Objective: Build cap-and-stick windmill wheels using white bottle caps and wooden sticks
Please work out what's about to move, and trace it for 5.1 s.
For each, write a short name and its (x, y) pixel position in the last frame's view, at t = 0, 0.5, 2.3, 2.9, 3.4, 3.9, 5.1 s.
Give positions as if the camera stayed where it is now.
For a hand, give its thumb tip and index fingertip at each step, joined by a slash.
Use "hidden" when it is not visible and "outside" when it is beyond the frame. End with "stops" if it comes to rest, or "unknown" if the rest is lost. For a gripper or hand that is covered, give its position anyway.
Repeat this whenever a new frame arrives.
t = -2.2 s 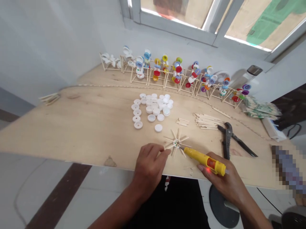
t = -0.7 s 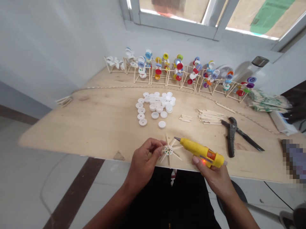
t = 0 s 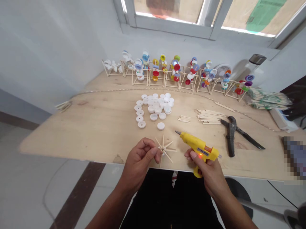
yellow hot glue gun: (199, 148) (199, 148) (206, 145) (204, 145) (221, 159) (211, 154) (217, 151)
wooden stick spoke wheel: (163, 149) (165, 149) (185, 144) (182, 147) (181, 144) (183, 143) (184, 142)
left hand: (158, 148)/(155, 150) (151, 138)/(147, 144) unknown
right hand: (191, 151)/(188, 154) (191, 151)/(187, 151) (199, 149)/(193, 146) (197, 148)/(194, 144) (211, 163)/(206, 163) (205, 161)/(210, 164) (209, 155)/(216, 161)

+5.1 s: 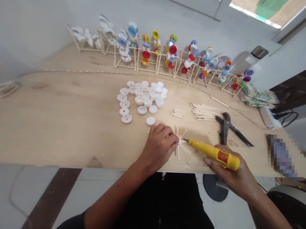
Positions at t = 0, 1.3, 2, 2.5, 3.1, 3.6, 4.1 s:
yellow hot glue gun: (214, 154) (203, 156) (200, 152) (202, 150) (204, 156) (202, 157) (200, 151)
left hand: (178, 142)/(178, 144) (170, 143)/(173, 143) stops
right hand: (206, 159)/(212, 165) (199, 161)/(206, 166) (195, 156)/(203, 161) (197, 154)/(205, 159) (199, 160)/(209, 165) (196, 161)/(207, 168) (195, 155)/(204, 161)

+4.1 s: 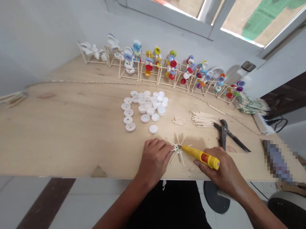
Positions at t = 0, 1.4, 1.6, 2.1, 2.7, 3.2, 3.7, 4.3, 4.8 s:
yellow hot glue gun: (201, 156) (205, 163) (206, 160) (206, 165) (212, 166) (206, 166) (225, 161) (244, 157) (237, 145)
right hand: (197, 161)/(206, 166) (201, 167)/(210, 172) (201, 164)/(210, 170) (202, 170)/(211, 177) (206, 171)/(211, 177) (201, 171)/(209, 178) unknown

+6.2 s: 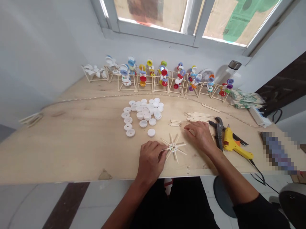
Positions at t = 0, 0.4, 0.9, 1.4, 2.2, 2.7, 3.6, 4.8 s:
wooden stick spoke wheel: (173, 148) (173, 147) (172, 148) (163, 151) stops
white bottle cap with hole: (131, 132) (131, 132) (131, 132) (131, 132) (134, 136) (161, 152) (167, 175) (162, 149)
left hand: (166, 150)/(169, 151) (165, 151)/(169, 151) (164, 151)/(167, 153) (149, 153)/(152, 149) (134, 142)/(135, 143) (159, 157)/(159, 148) (162, 180)/(164, 162) (152, 155)/(155, 153)
right hand: (187, 131)/(185, 132) (191, 138)/(189, 140) (189, 146)/(186, 146) (189, 147)/(186, 146) (189, 147)/(186, 146) (189, 146)/(186, 145) (171, 181)/(164, 170) (164, 152)/(163, 154)

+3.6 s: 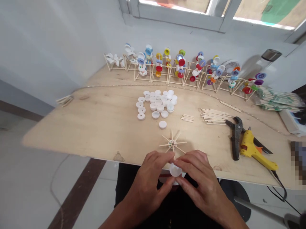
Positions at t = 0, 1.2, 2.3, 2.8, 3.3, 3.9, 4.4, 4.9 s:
wooden stick spoke wheel: (172, 143) (172, 145) (172, 145) (172, 145) (172, 145) (172, 145) (175, 149) (182, 153)
white bottle cap with hole: (175, 170) (171, 142) (170, 142) (171, 141) (171, 142) (172, 144) (175, 153) (184, 158)
left hand: (170, 173)/(174, 156) (162, 146)/(165, 146) (161, 147)/(164, 146) (161, 146)/(164, 146) (161, 146)/(164, 146) (163, 147)/(164, 148) (162, 155)/(165, 155) (172, 162)/(173, 156)
right hand: (179, 176)/(173, 164) (174, 146)/(172, 147) (174, 146)/(172, 146) (174, 145)/(172, 147) (173, 145)/(171, 147) (175, 147)/(172, 147) (192, 154)/(192, 141) (184, 162)/(183, 152)

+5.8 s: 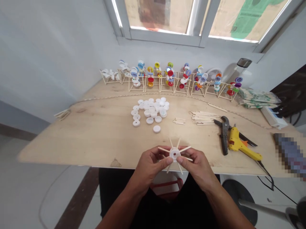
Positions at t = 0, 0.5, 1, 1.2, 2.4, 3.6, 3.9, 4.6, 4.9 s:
wooden stick spoke wheel: (175, 153) (175, 152) (175, 150) (174, 149) (172, 150) (149, 147) (154, 151) (164, 153) (173, 152)
white bottle cap with hole: (175, 154) (175, 153) (175, 152) (175, 152) (173, 154) (149, 146) (154, 150) (167, 156) (175, 154)
left hand: (175, 159)/(174, 150) (174, 158)/(174, 147) (173, 157)/(173, 147) (174, 156)/(173, 146) (170, 157)/(170, 148) (148, 148)/(149, 143) (153, 152)/(154, 148) (163, 161)/(161, 151) (170, 159)/(170, 150)
right hand: (176, 158)/(173, 155) (175, 158)/(174, 154) (176, 156)/(175, 148) (176, 155)/(174, 149) (180, 147)/(179, 145) (185, 152)/(183, 150) (183, 151)/(180, 155) (189, 152)/(184, 153) (184, 158)/(181, 152)

